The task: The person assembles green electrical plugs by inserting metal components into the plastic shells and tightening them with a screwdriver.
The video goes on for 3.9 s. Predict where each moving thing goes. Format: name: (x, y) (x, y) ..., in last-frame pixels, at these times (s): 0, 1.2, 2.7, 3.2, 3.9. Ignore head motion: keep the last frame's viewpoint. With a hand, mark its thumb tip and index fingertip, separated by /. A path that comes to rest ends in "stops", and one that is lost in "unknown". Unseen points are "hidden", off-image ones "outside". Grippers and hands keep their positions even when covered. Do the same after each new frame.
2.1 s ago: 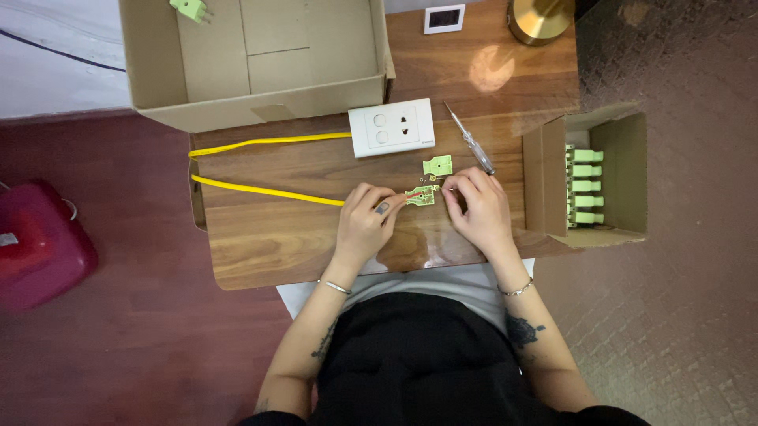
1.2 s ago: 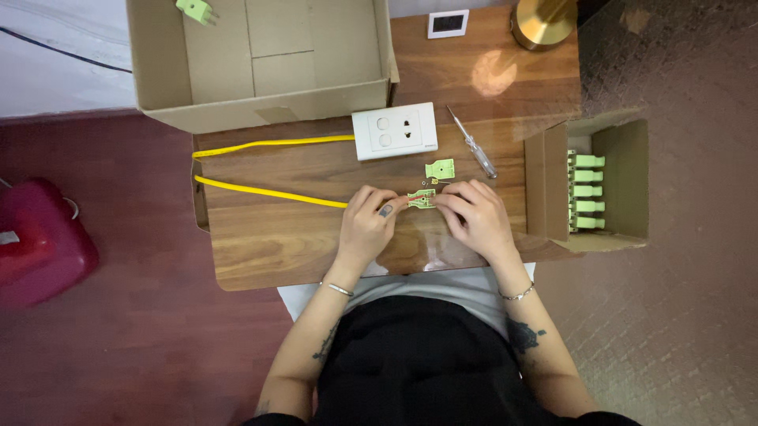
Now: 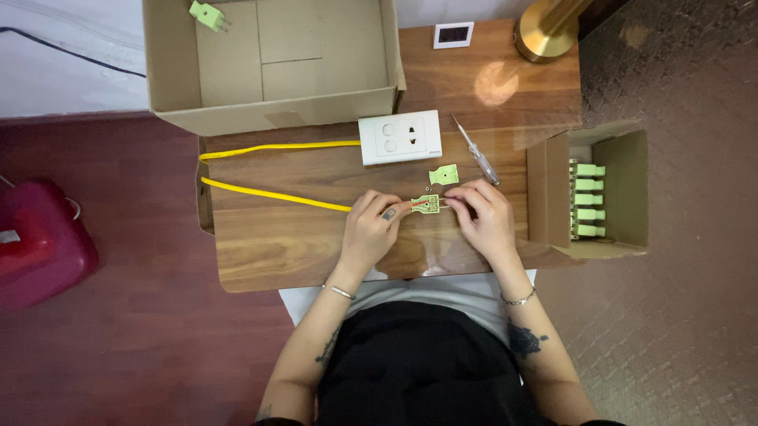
green plug cover shell: (444, 175) (444, 181) (454, 180) (455, 180) (428, 205)
right hand: (447, 199)/(447, 196) (454, 188)/(450, 180) (454, 189)/(464, 169) (455, 190)/(462, 171) (431, 214)/(431, 194)

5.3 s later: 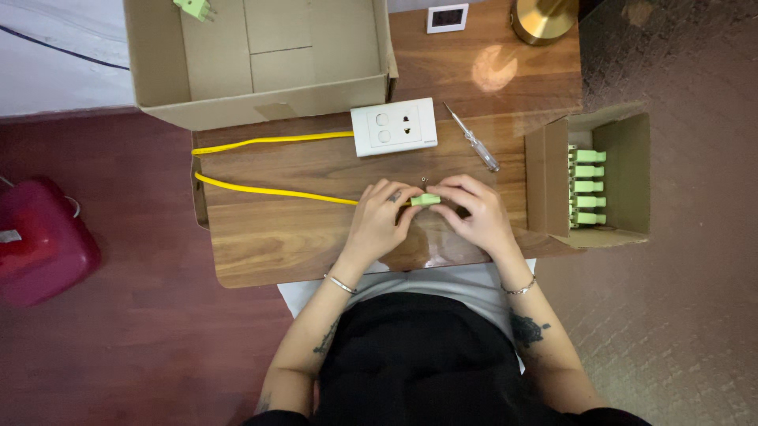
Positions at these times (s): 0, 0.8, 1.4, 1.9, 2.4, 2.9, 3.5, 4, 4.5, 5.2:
green plug base shell: (425, 202) (429, 201) (423, 199) (422, 199) (422, 199) (428, 198) (430, 198) (429, 197) (427, 200) (423, 181)
green plug cover shell: (425, 198) (428, 195) (423, 201) (422, 201) (422, 200) (428, 201) (430, 200) (429, 200) (427, 199) (424, 179)
left hand: (420, 207)/(421, 194) (418, 206)/(419, 209) (408, 194)/(419, 187) (404, 190)/(407, 189) (409, 183)/(407, 182) (420, 199)/(416, 194) (420, 207)/(421, 200) (420, 211)/(419, 203) (413, 208)/(423, 201) (419, 193)/(420, 177)
right hand: (431, 205)/(429, 193) (431, 207)/(429, 196) (429, 206)/(429, 192) (429, 205)/(428, 191) (429, 207)/(428, 191) (430, 206)/(429, 192) (429, 205)/(428, 191) (429, 206)/(428, 191) (431, 209)/(430, 191) (444, 185)/(442, 178)

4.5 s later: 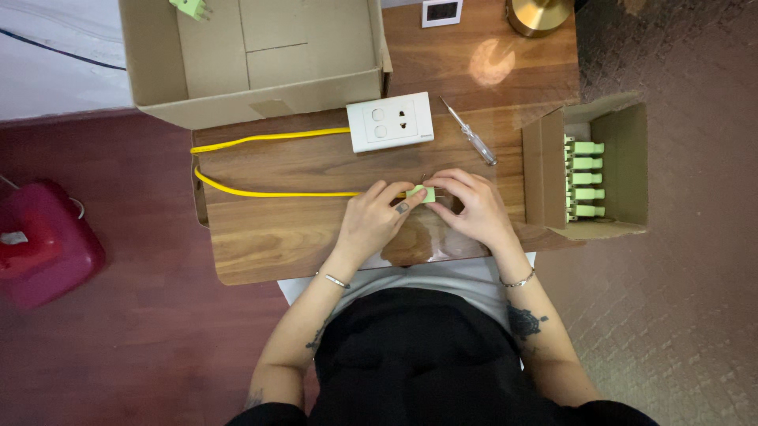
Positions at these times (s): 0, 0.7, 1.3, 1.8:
green plug base shell: (424, 195) (420, 176) (414, 163) (415, 165)
green plug cover shell: (424, 194) (421, 174) (415, 162) (417, 163)
left hand: (410, 203)/(420, 196) (416, 188)/(417, 172) (410, 175)/(411, 163) (412, 177)/(412, 166)
right hand: (429, 204)/(427, 185) (441, 180)/(439, 172) (431, 178)/(427, 177) (433, 171)/(434, 171)

